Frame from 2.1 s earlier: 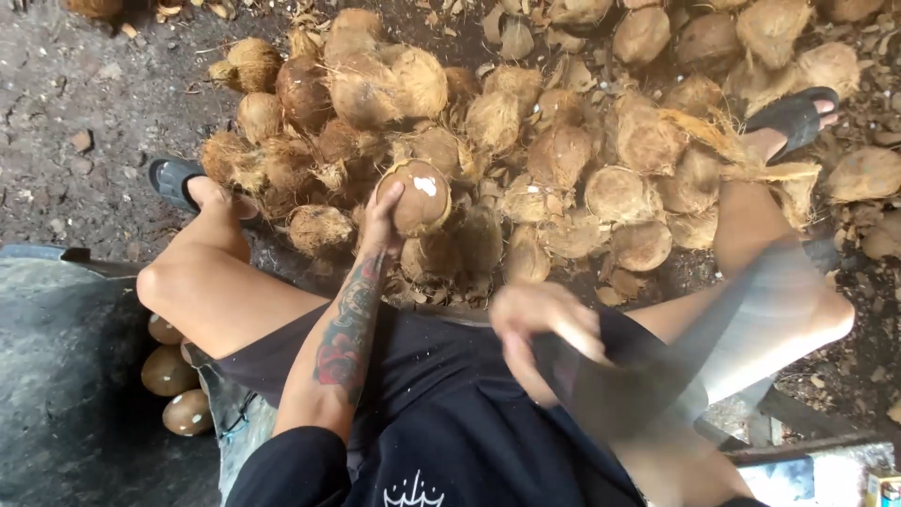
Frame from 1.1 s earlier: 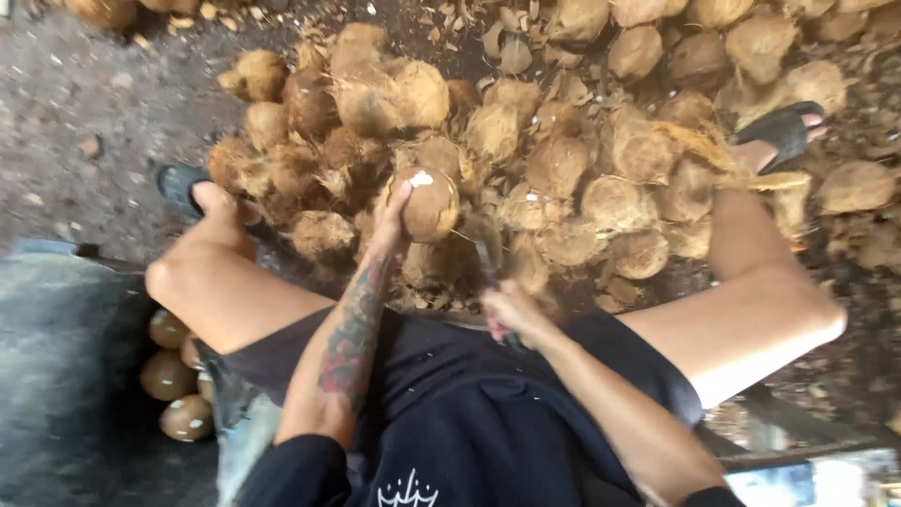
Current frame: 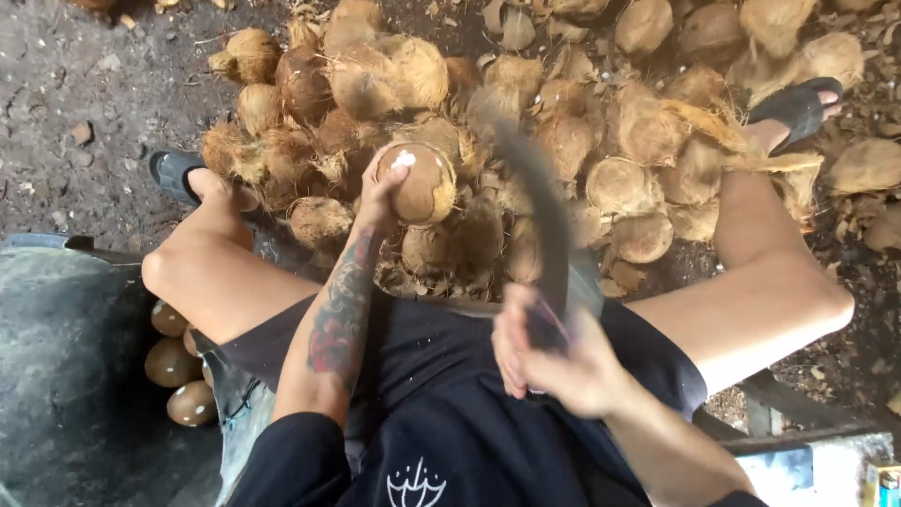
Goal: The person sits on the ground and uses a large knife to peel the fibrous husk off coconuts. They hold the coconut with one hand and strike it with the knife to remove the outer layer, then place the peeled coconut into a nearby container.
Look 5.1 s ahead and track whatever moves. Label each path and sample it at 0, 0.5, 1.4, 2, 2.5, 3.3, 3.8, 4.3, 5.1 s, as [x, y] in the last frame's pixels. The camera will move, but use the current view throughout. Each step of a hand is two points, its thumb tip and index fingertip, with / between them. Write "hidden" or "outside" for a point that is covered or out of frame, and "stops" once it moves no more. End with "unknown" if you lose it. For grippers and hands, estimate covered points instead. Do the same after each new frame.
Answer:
brown coconut with white patches: [418, 183] [415, 171] [427, 208] [416, 206] [423, 212] [419, 203] [424, 222] [409, 198] [408, 191]
large curved knife: [541, 218] [507, 236] [597, 237] [635, 243] [519, 207] [476, 239] [587, 242] [451, 233] [458, 226]
left hand: [412, 175]/[407, 148] [393, 168]/[385, 144] [412, 188]/[414, 171] [399, 185]/[404, 171] [398, 177]/[416, 173] [391, 173]/[418, 177] [402, 181]/[427, 191] [375, 171]/[410, 167] [385, 159]/[413, 154]
right hand: [498, 353]/[517, 356] [491, 283]/[497, 297] [502, 276]/[511, 289] [511, 279]/[515, 292] [499, 281]/[510, 316] [485, 298]/[485, 302] [499, 295]/[500, 303] [468, 301]/[467, 296] [477, 299]/[485, 298]

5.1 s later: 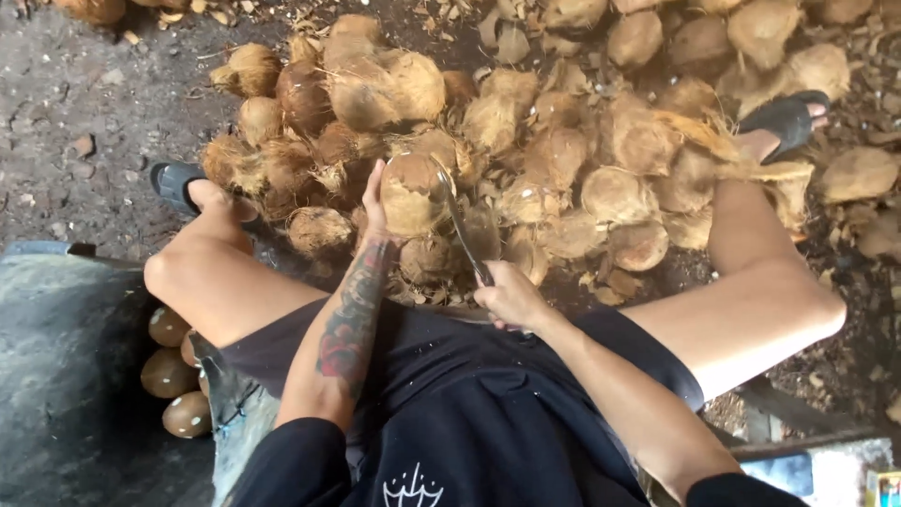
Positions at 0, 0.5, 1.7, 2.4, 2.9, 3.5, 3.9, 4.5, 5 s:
brown coconut with white patches: [412, 194] [417, 213] [432, 216] [426, 209] [426, 205] [425, 203] [422, 197] [426, 211] [418, 192]
large curved knife: [462, 230] [597, 212] [466, 249] [476, 246] [614, 293] [622, 318] [584, 191] [571, 182] [523, 228]
left hand: [390, 162]/[418, 158] [386, 179]/[412, 179] [428, 170]/[436, 180] [409, 181]/[426, 189] [403, 173]/[425, 177] [402, 174]/[422, 180] [394, 165]/[419, 166] [409, 179]/[421, 180] [378, 168]/[411, 163]
right hand: [480, 303]/[487, 301] [507, 306]/[522, 313] [500, 295]/[493, 273] [497, 286]/[502, 289] [496, 293]/[505, 294] [500, 284]/[508, 280] [521, 276]/[529, 283] [513, 262]/[516, 289] [506, 263]/[509, 275]

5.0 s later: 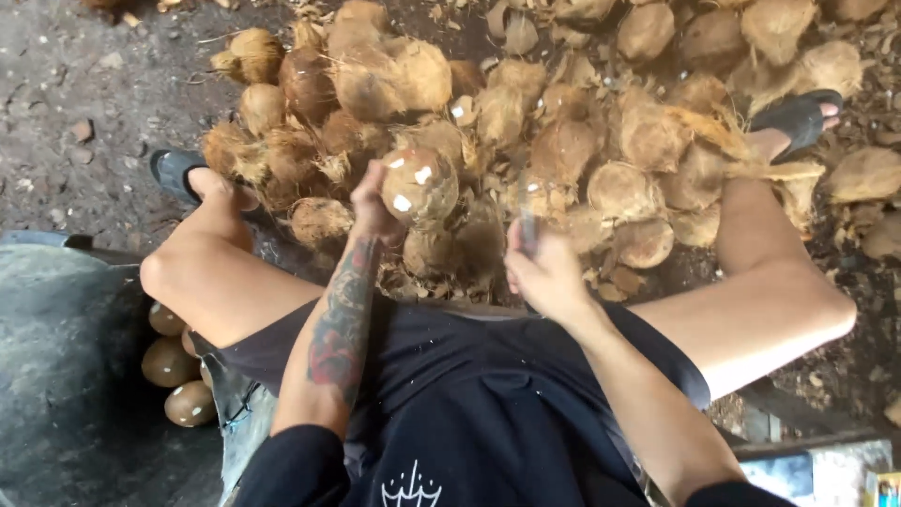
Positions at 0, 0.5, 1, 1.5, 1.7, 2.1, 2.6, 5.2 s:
large curved knife: [528, 223] [512, 240] [502, 251] [478, 233] [467, 230] [557, 143] [514, 243] [497, 244]
left hand: [379, 160]/[412, 154] [392, 167]/[417, 167] [373, 150]/[403, 144] [395, 174]/[408, 166] [390, 170]/[405, 163] [379, 168]/[385, 159] [364, 160]/[395, 150] [417, 169]/[425, 157]
right hand: [510, 258]/[513, 271] [505, 269]/[505, 277] [495, 282]/[498, 294] [477, 271]/[486, 304] [475, 297]/[479, 296] [478, 261]/[486, 261] [498, 281]/[502, 291] [492, 290]/[496, 297]

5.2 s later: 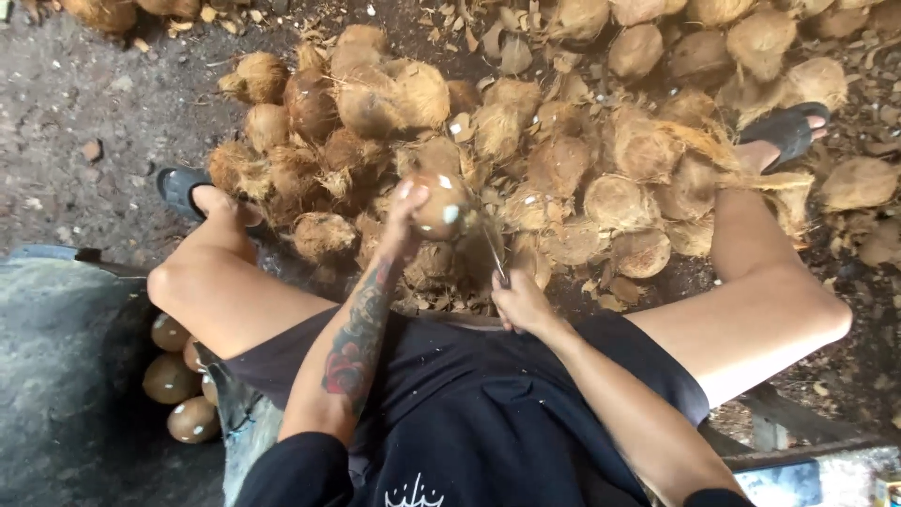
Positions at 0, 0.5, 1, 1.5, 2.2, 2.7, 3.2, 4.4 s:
brown coconut with white patches: [432, 206] [414, 185] [425, 208] [431, 213] [426, 224] [419, 219] [425, 222] [421, 210]
large curved knife: [496, 253] [450, 244] [607, 356] [546, 212] [552, 230] [497, 255] [477, 255] [523, 264]
left hand: [415, 183]/[423, 171] [375, 172]/[405, 162] [407, 184]/[430, 189] [396, 178]/[440, 186] [393, 196]/[413, 202] [389, 195]/[406, 194] [412, 216]/[417, 175] [394, 189]/[421, 190]
right hand: [492, 299]/[496, 306] [466, 314]/[467, 292] [506, 329]/[515, 305] [505, 303]/[512, 316] [518, 287]/[529, 317] [496, 295]/[501, 299] [485, 300]/[492, 312] [502, 341]/[509, 332]

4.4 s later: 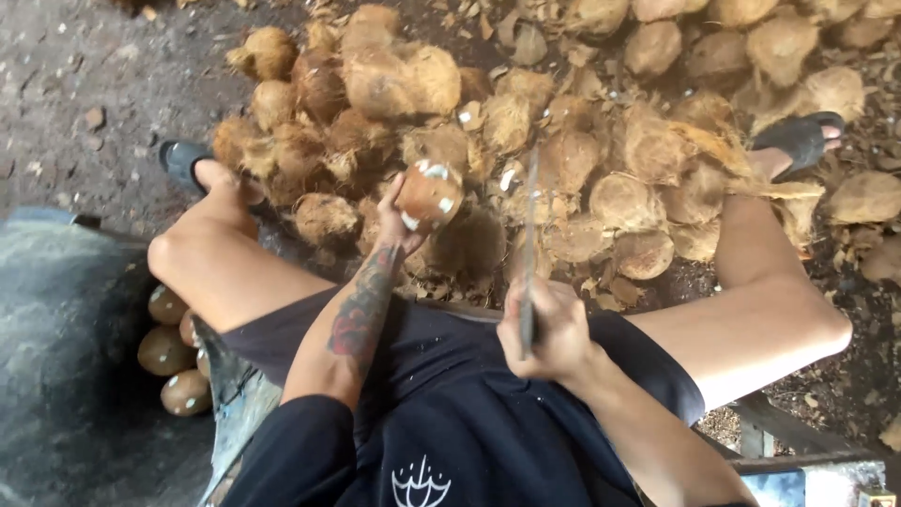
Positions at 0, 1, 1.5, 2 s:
brown coconut with white patches: [428, 194] [440, 197] [432, 194] [395, 184]
large curved knife: [529, 253] [488, 231] [476, 246] [416, 243]
left hand: [402, 172]/[429, 175] [407, 172]/[440, 171] [396, 175]/[433, 167] [354, 176]/[395, 162]
right hand: [502, 329]/[510, 321] [486, 289]/[487, 288] [476, 314]/[472, 309] [452, 304]/[460, 294]

